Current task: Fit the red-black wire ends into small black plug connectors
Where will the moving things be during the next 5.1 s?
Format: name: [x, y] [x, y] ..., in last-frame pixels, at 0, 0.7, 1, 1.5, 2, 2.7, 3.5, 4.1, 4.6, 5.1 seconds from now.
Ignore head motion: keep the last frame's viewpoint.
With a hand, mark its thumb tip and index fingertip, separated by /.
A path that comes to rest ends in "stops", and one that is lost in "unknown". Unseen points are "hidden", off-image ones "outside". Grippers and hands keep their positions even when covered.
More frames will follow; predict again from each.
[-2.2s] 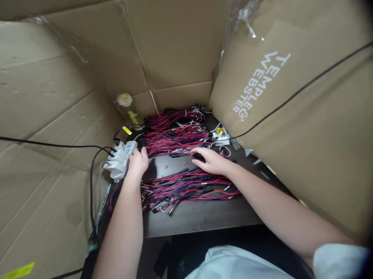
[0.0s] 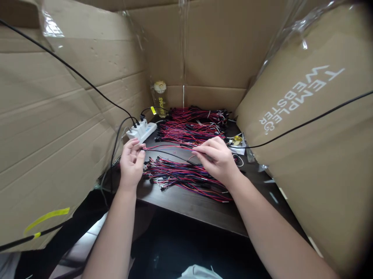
red-black wire harness with connectors: [168, 148] [168, 149] [168, 152] [169, 153] [168, 155] [164, 159] [151, 155] [155, 155] stops
left hand: [145, 150]/[139, 142] [148, 151]/[144, 142] [148, 151]/[144, 143] [148, 152]/[143, 144] [149, 152]/[144, 145] [150, 155]/[147, 144] [149, 153]/[149, 149] [149, 155]/[149, 151] [148, 153]/[149, 149] [148, 154]/[153, 150]
right hand: [195, 151]/[192, 151] [197, 151]/[192, 150] [194, 158]/[191, 158] [194, 155]/[193, 156] [185, 160]/[182, 156] [145, 150]/[142, 153] [153, 155]/[154, 156] [154, 156]/[155, 153] [156, 160]/[157, 161] [158, 160]/[159, 163]

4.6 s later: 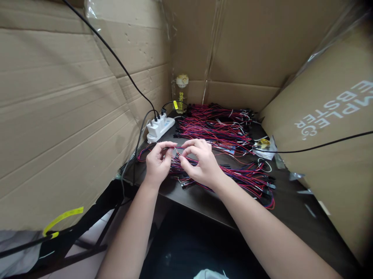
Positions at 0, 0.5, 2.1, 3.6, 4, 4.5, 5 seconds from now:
red-black wire harness with connectors: [182, 150] [181, 151] [193, 159] [188, 156] [186, 162] [194, 157] [195, 161]
left hand: [173, 149]/[174, 145] [172, 150]/[177, 146] [173, 147]/[176, 151] [158, 137]/[158, 142] [148, 137]/[150, 138] [149, 139]/[151, 140] [153, 138]/[155, 140]

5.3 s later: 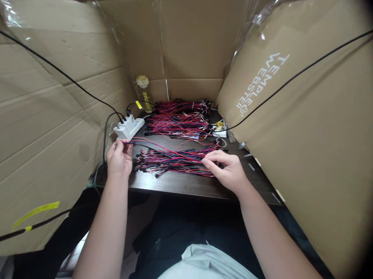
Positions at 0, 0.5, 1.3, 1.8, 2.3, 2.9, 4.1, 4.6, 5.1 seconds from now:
right hand: [204, 160]/[203, 166] [207, 154]/[204, 162] [202, 159]/[204, 161] [205, 161]/[202, 162] [201, 167]/[198, 165] [202, 166]/[199, 164] [198, 165]/[201, 166] [199, 162]/[203, 168] [197, 164]/[195, 162]

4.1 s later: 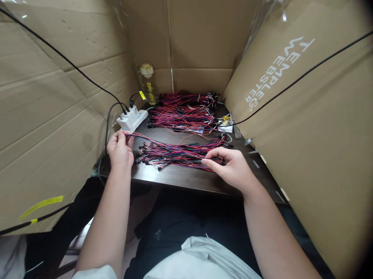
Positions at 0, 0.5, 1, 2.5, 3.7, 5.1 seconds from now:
right hand: [202, 160]/[205, 160] [202, 157]/[206, 162] [200, 159]/[198, 156] [195, 154]/[194, 153] [193, 157]/[197, 151] [196, 160]/[197, 163]

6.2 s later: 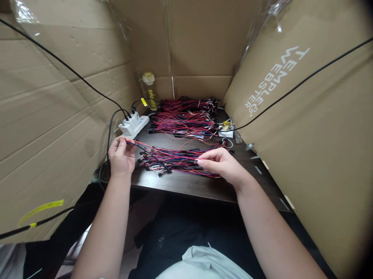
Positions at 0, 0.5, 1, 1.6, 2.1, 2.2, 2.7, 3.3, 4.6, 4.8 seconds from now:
right hand: [197, 164]/[196, 165] [197, 160]/[197, 161] [196, 166]/[195, 170] [189, 160]/[188, 163] [190, 162]/[192, 165] [189, 161]/[191, 165] [191, 157]/[192, 160] [194, 156]/[195, 157] [194, 161]/[195, 165] [191, 162]/[192, 165]

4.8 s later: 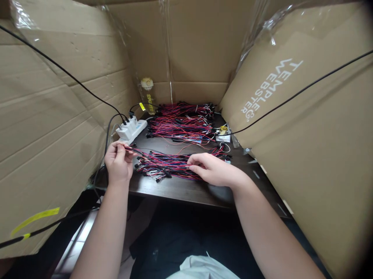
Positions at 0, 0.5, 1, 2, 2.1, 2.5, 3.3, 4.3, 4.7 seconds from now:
red-black wire harness with connectors: [156, 158] [161, 152] [161, 154] [157, 159] [157, 158] [158, 154] [157, 152] [156, 161] [156, 162]
left hand: [125, 142]/[125, 145] [131, 144]/[130, 145] [131, 144]/[130, 146] [131, 145]/[131, 146] [132, 145]/[131, 146] [133, 144]/[133, 146] [133, 144]/[132, 146] [132, 146]/[135, 150] [135, 148]/[138, 152]
right hand: [190, 167]/[191, 171] [192, 161]/[191, 160] [191, 157]/[194, 163] [181, 161]/[184, 165] [181, 161]/[185, 165] [180, 160]/[184, 162] [180, 159]/[180, 160] [175, 165]/[178, 166] [175, 162]/[179, 165]

